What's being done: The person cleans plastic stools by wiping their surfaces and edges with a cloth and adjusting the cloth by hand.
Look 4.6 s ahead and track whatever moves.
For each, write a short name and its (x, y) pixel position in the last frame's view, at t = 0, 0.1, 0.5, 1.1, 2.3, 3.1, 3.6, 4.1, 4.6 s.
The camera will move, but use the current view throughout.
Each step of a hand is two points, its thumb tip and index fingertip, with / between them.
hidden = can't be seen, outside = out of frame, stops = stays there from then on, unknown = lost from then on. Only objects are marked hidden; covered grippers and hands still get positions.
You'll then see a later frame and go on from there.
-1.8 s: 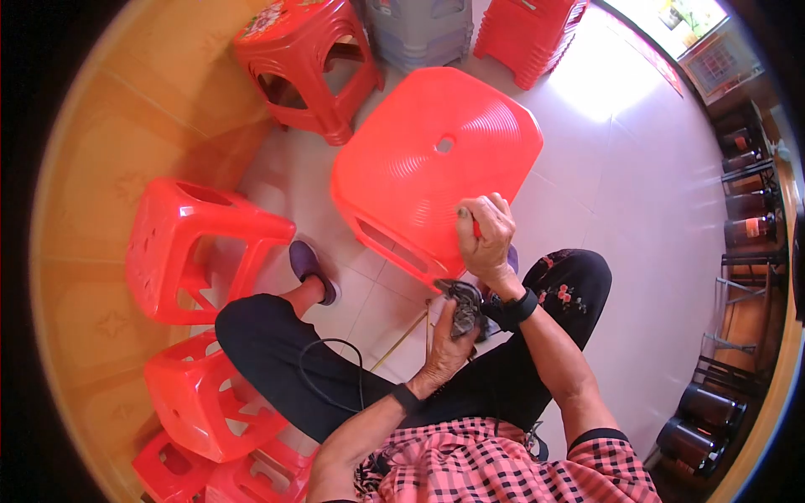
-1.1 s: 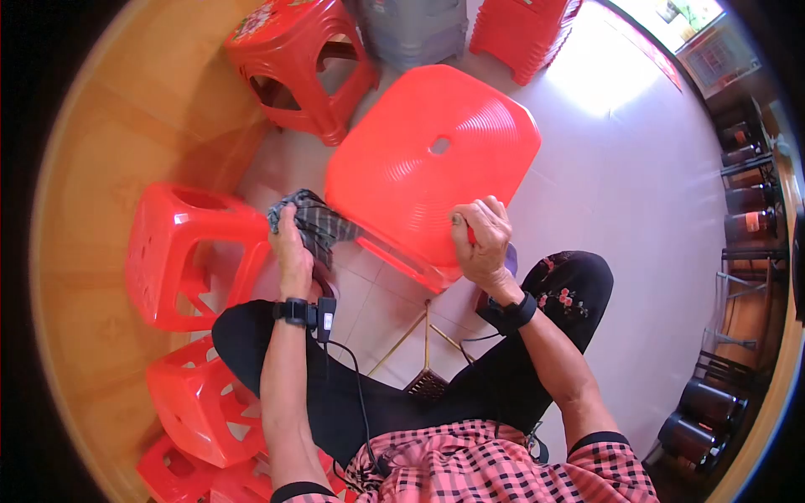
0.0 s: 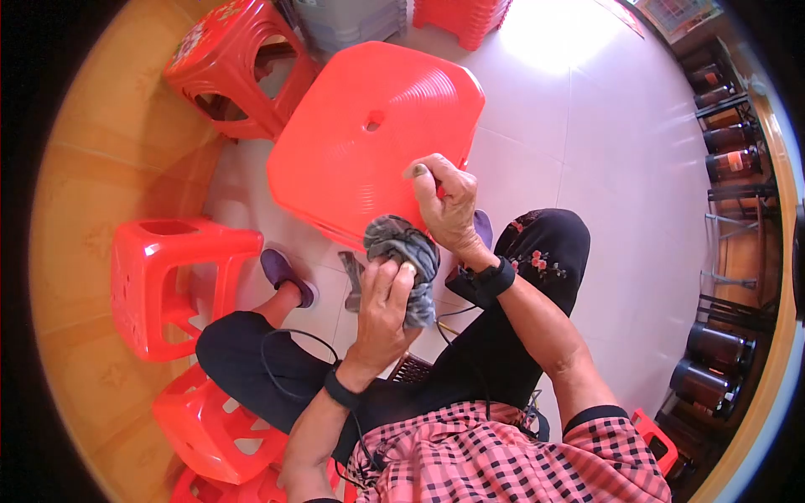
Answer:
red plastic stool with ribbed seat: (374, 141) (370, 141) (358, 155) (358, 154) (354, 155) (367, 138) (362, 149) (350, 142) (368, 147)
gray striped cloth: (400, 262) (404, 261) (401, 289) (298, 230) (286, 223) (283, 131) (277, 143) (265, 149) (303, 224)
left hand: (421, 300)/(412, 262) (422, 295)/(424, 260) (402, 306)/(390, 276) (290, 222)/(274, 210) (266, 195)/(269, 194) (286, 104)/(290, 101) (279, 116)/(284, 111) (263, 123)/(268, 119) (289, 196)/(286, 192)
right hand: (420, 168)/(417, 172) (420, 169)/(414, 172) (420, 168)/(414, 172) (420, 174)/(413, 176) (414, 173)/(407, 177) (410, 169)/(408, 173) (385, 232)/(388, 210) (393, 216)/(391, 190) (413, 175)/(431, 149)

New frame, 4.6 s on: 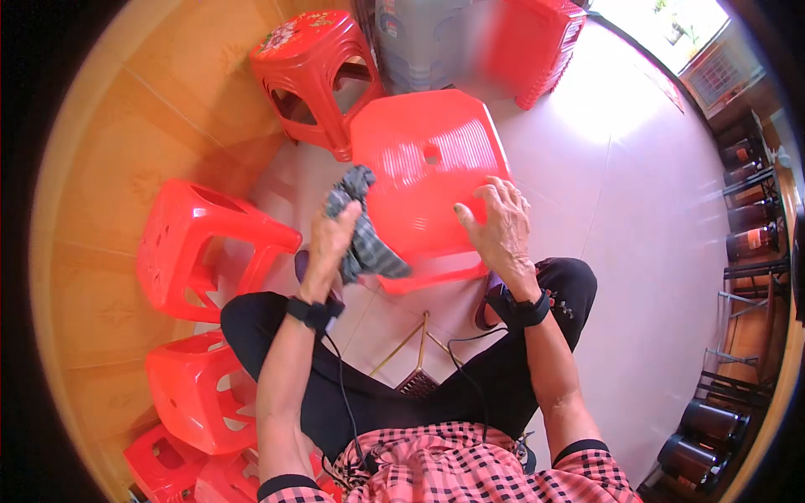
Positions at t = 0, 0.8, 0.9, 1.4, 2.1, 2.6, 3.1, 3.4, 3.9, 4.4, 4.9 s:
red plastic stool with ribbed seat: (430, 176) (419, 186) (416, 185) (413, 182) (416, 179) (415, 179) (412, 179) (416, 182) (421, 185) (426, 193) (428, 168)
gray striped cloth: (360, 226) (346, 179) (341, 156) (347, 140) (360, 154) (360, 128) (350, 156) (359, 193) (386, 279) (395, 288) (450, 278)
left hand: (354, 200)/(351, 196) (350, 165)/(339, 156) (347, 140)/(336, 129) (351, 121)/(345, 116) (380, 138)/(385, 122) (364, 102)/(360, 105) (338, 133)/(337, 133) (347, 167)/(341, 165) (377, 256)/(369, 251) (388, 261)/(392, 257) (448, 245)/(448, 244)
right hand: (462, 206)/(480, 189) (459, 204)/(470, 179) (459, 203)/(469, 179) (462, 201)/(468, 174) (463, 201)/(469, 174) (463, 203)/(467, 174) (463, 200)/(468, 173) (463, 198)/(468, 173) (462, 199)/(472, 175) (466, 195)/(474, 175) (456, 160)/(462, 136)

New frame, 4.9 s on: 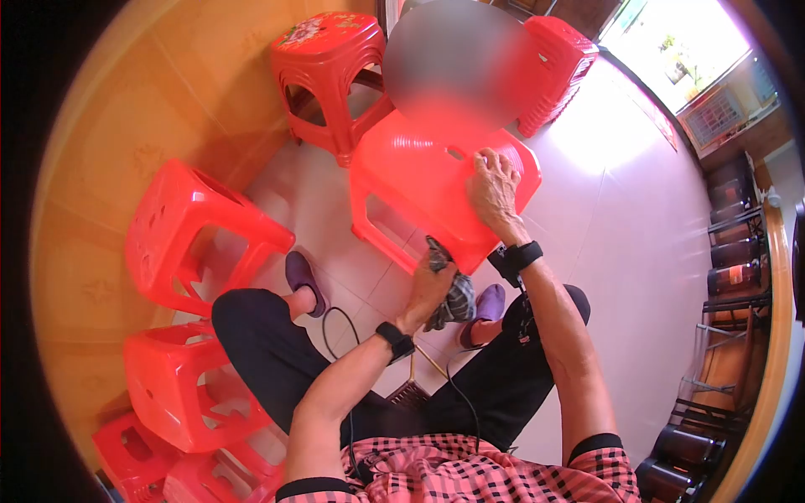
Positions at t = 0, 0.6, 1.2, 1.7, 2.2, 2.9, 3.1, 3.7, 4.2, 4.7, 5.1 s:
red plastic stool with ribbed seat: (440, 180) (453, 187) (439, 198) (431, 202) (426, 195) (398, 218) (399, 214) (419, 223) (436, 222) stops
gray striped cloth: (450, 289) (423, 278) (358, 225) (329, 220) (347, 231) (337, 190) (347, 166) (330, 241) (329, 260) (377, 275) (402, 293)
left hand: (452, 257)/(451, 256) (428, 256)/(431, 251) (358, 220)/(347, 210) (331, 200)/(333, 201) (346, 205)/(346, 209) (337, 157)/(337, 165) (352, 140)/(357, 139) (333, 219)/(332, 223) (336, 258)/(330, 255) (399, 312)/(390, 282) (433, 323)/(422, 298)
right hand: (468, 175)/(476, 153) (447, 175)/(461, 151) (436, 210)/(437, 181) (432, 208)/(436, 179) (434, 206)/(436, 181) (434, 233)/(425, 212) (433, 230)/(424, 210) (430, 230)/(428, 217) (436, 226)/(435, 215) stops

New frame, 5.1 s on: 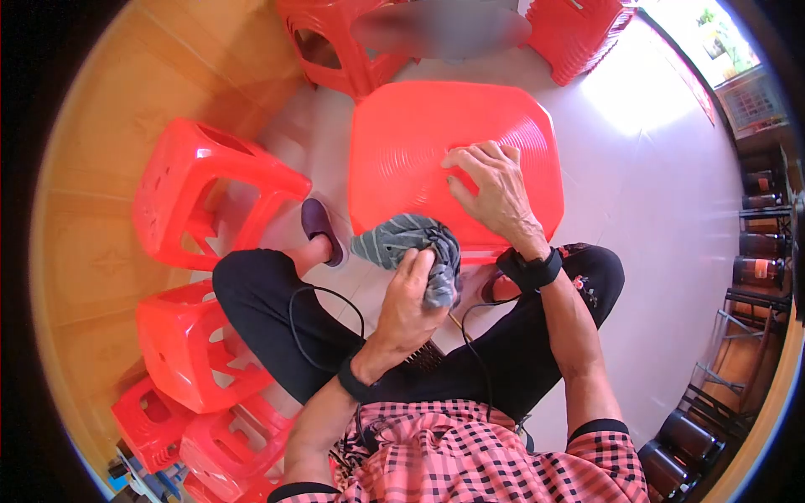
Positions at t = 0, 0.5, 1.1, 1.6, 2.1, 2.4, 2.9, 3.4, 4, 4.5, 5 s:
red plastic stool with ribbed seat: (454, 167) (468, 169) (467, 170) (472, 169) (474, 169) (462, 168) (463, 160) (474, 159) (445, 159) stops
gray striped cloth: (415, 251) (385, 199) (457, 298) (411, 229) (488, 266) (469, 268) (359, 256) (416, 246) (513, 168) (471, 160) (367, 130)
left hand: (448, 286)/(437, 258) (395, 213)/(385, 171) (454, 300)/(446, 281) (420, 254)/(415, 215) (491, 291)/(502, 258) (467, 282)/(486, 266) (361, 270)/(362, 237) (413, 230)/(415, 218) (394, 150)/(378, 121) (376, 164)/(369, 134) (368, 170)/(348, 133)
right hand: (455, 175)/(455, 163) (460, 173)/(459, 164) (461, 175)/(459, 163) (509, 132)/(508, 124) (514, 144)/(504, 138) (509, 145)/(500, 140) (495, 148)/(491, 139) (426, 263)/(426, 194) (516, 166)/(556, 137) (468, 160)/(504, 141) (355, 119)/(377, 95)

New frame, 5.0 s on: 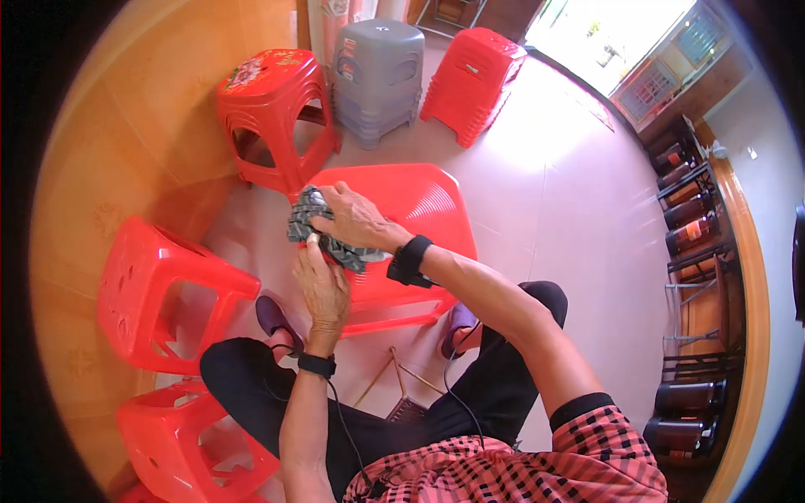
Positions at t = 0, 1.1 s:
gray striped cloth: (324, 226) (422, 185)
right hand: (314, 218)/(328, 193) (416, 161)/(437, 157)

